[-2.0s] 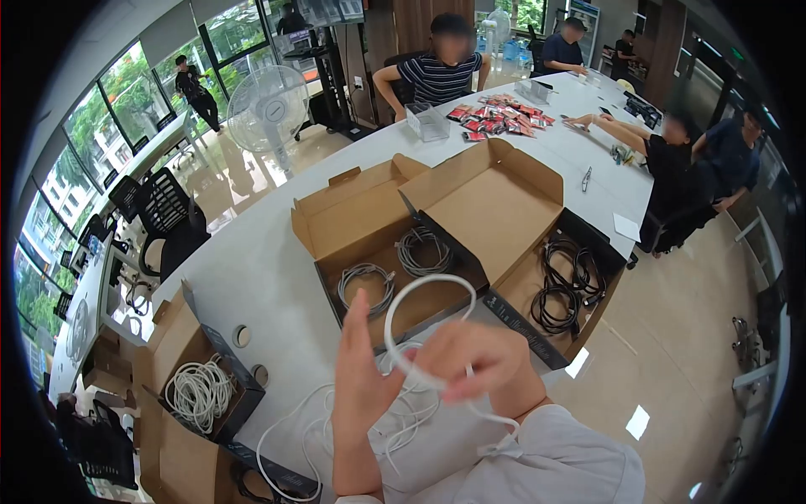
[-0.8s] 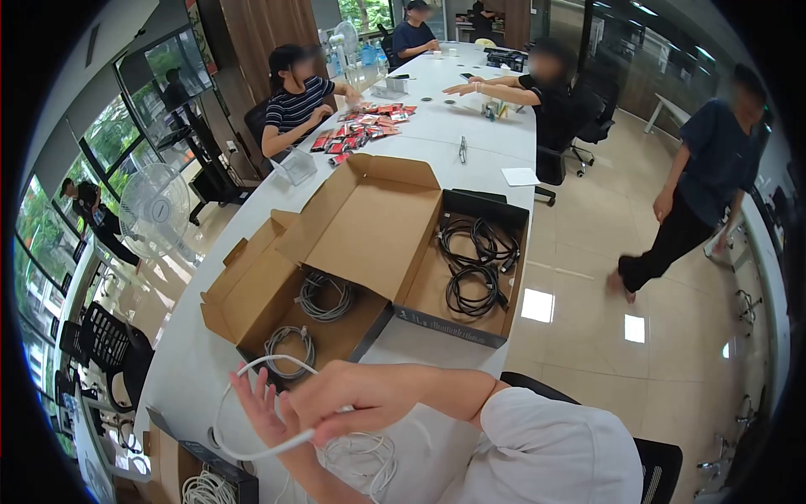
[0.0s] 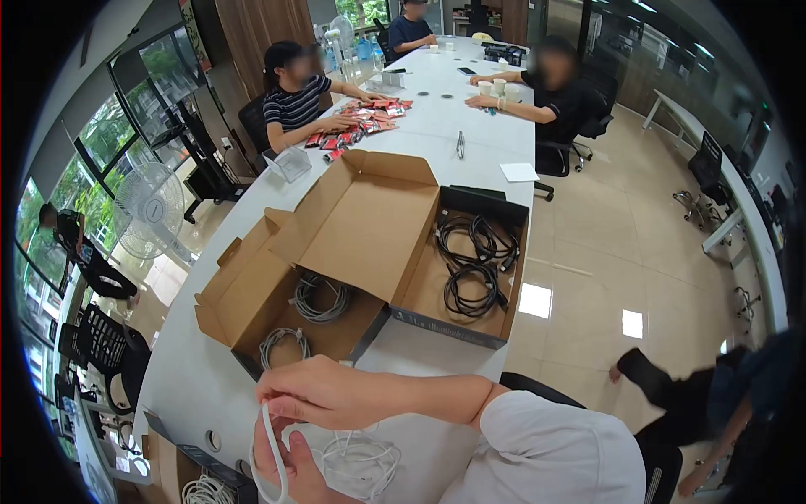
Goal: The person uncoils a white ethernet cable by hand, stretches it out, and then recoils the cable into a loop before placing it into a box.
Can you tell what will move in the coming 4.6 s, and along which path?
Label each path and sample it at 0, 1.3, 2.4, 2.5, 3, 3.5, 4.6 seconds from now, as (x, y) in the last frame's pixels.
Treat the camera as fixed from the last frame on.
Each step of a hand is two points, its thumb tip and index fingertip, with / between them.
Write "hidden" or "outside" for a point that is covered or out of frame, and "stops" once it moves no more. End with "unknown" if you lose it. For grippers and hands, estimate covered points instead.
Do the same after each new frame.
white ethernet cable: (275, 447) (335, 439) (326, 467) (339, 467) (310, 441) (316, 457) (316, 502)
left hand: (291, 432)/(258, 406) (337, 409)/(296, 380) (336, 409)/(320, 392) (322, 392)/(323, 377) (315, 426)/(266, 402) (291, 431)/(241, 402) (278, 443)/(266, 434)
right hand: (275, 409)/(272, 403) (286, 437)/(280, 437) (284, 445)/(276, 439) (288, 447)/(280, 437) (278, 447)/(275, 432) (267, 435)/(253, 426) (308, 471)/(265, 464)

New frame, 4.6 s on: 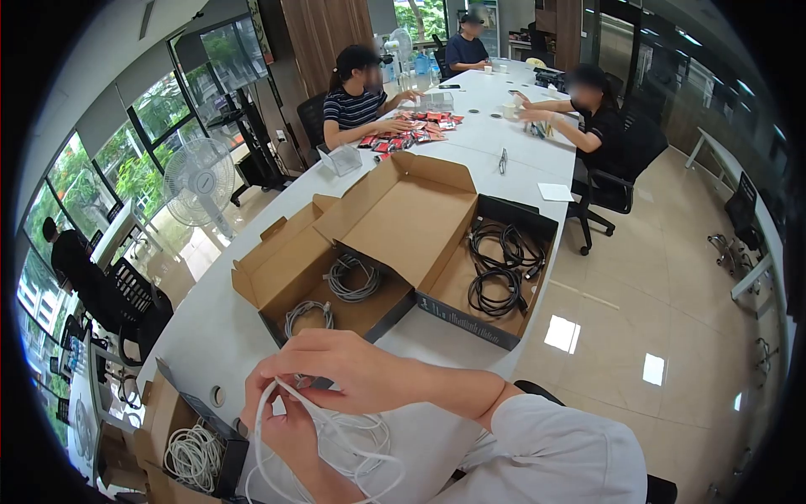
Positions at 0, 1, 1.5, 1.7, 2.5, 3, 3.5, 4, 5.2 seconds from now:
white ethernet cable: (302, 428) (368, 345) (356, 351) (382, 354) (406, 345) (400, 366) (335, 457) (407, 413) (528, 440)
left hand: (285, 374)/(276, 364) (334, 348)/(325, 339) (328, 422)/(306, 420) (335, 481)/(310, 480) (388, 466)/(340, 452) (366, 480)/(348, 469) outside (333, 476)/(300, 470) (528, 503)/(531, 498)
right hand: (304, 399)/(268, 374) (401, 364)/(396, 351) (402, 366)/(403, 365) (408, 372)/(405, 371) (438, 410)/(420, 385) (436, 409)/(421, 389) (439, 404)/(433, 393) (509, 323)/(489, 346) (597, 371)/(584, 380)

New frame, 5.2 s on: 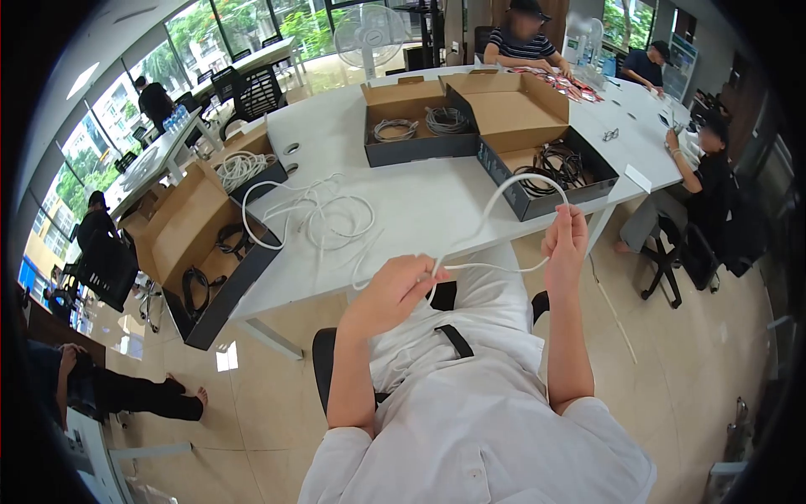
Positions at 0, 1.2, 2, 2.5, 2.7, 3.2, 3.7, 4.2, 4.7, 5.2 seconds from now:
white ethernet cable: (479, 239) (408, 211) (467, 236) (472, 223) (490, 210) (482, 205) (486, 207) (441, 209) (438, 211) (416, 227)
left hand: (432, 278)/(438, 280) (379, 179)/(413, 184) (469, 244)/(478, 246) (422, 232)/(439, 220) (428, 231)/(443, 229) (386, 223)/(411, 223) (427, 205)/(443, 211) (416, 204)/(423, 191) (420, 213)/(435, 195) (378, 218)/(397, 208)
right hand: (568, 208)/(554, 212) (472, 215)/(461, 180) (506, 184)/(493, 183) (527, 169)/(514, 181) (551, 165)/(536, 170) (529, 179)/(521, 175) (523, 177)/(515, 178) (446, 254)/(438, 222) (454, 234)/(446, 219) (425, 267)/(417, 260)

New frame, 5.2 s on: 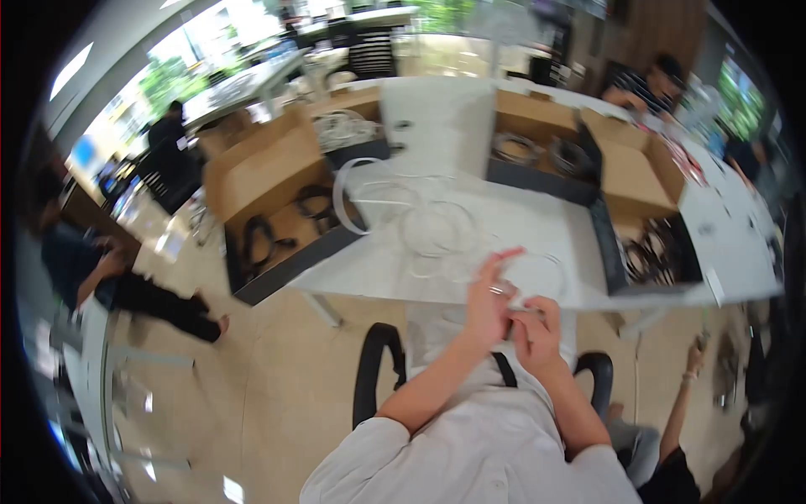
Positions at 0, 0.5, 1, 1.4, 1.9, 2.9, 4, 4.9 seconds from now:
white ethernet cable: (523, 277) (526, 282) (560, 268) (542, 289) (495, 281) (538, 338) (410, 290) (415, 303)
left hand: (494, 258)/(513, 252) (519, 258)/(540, 272) (551, 318)/(529, 256) (545, 299)/(546, 286) (485, 250)/(496, 243) (551, 324)/(556, 320) (377, 279)/(359, 267) (385, 307)/(398, 277)
right hand: (518, 323)/(515, 316) (562, 291)/(553, 315) (601, 278)/(597, 301) (583, 293)/(574, 321) (517, 305)/(538, 255) (547, 282)/(524, 283) (486, 304)/(498, 243) (445, 272)/(426, 259)

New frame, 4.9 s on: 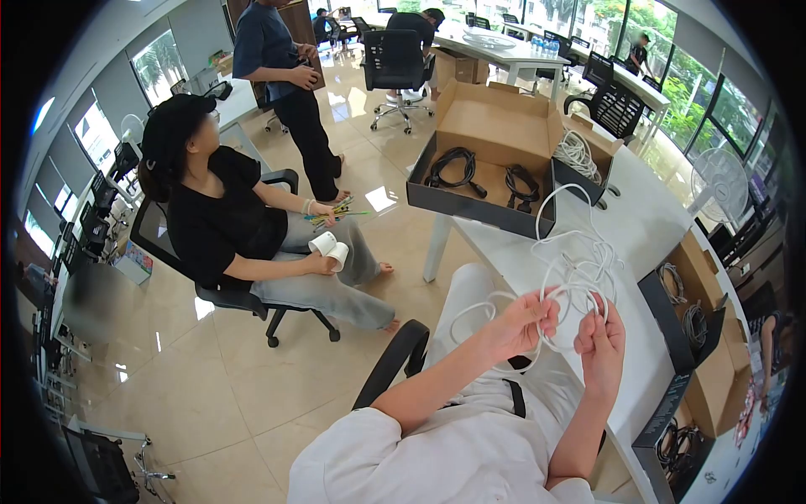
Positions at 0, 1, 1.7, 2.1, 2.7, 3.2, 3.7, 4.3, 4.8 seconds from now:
white ethernet cable: (560, 315) (550, 312) (511, 274) (568, 307) (569, 299) (518, 260) (452, 229) (547, 281) (572, 326)
left hand: (546, 298)/(564, 288) (551, 305)/(547, 325) (474, 247)/(475, 263) (536, 264)/(533, 279) (530, 247)/(528, 267) (418, 211)/(419, 232) (402, 211)/(413, 233) (499, 249)/(505, 274) (559, 290)/(553, 308)
right hand: (598, 313)/(592, 294) (599, 312)/(585, 307) (513, 334)/(504, 320) (609, 326)/(585, 315) (632, 348)/(622, 341) (719, 386)/(723, 363) (682, 327)/(663, 345) (592, 293)/(554, 286) (612, 307)/(591, 295)

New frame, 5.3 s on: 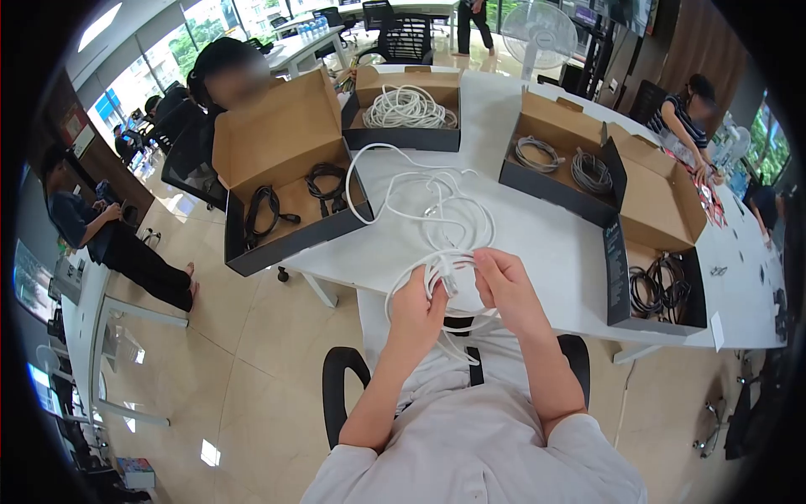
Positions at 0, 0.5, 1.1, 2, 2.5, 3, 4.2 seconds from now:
white ethernet cable: (447, 290) (486, 292) (451, 254) (393, 263) (363, 270) (441, 267) (456, 305)
left hand: (450, 287)/(440, 275) (478, 288)/(481, 259) (409, 211)/(411, 229) (325, 246)/(336, 270) (276, 261)/(292, 294) (377, 243)/(379, 277) (438, 301)/(444, 288)
right hand: (478, 250)/(480, 278) (531, 250)/(516, 272) (504, 294)/(501, 287) (529, 278)/(526, 258) (482, 300)/(486, 294) (471, 302)/(470, 270) (477, 313)/(468, 305)

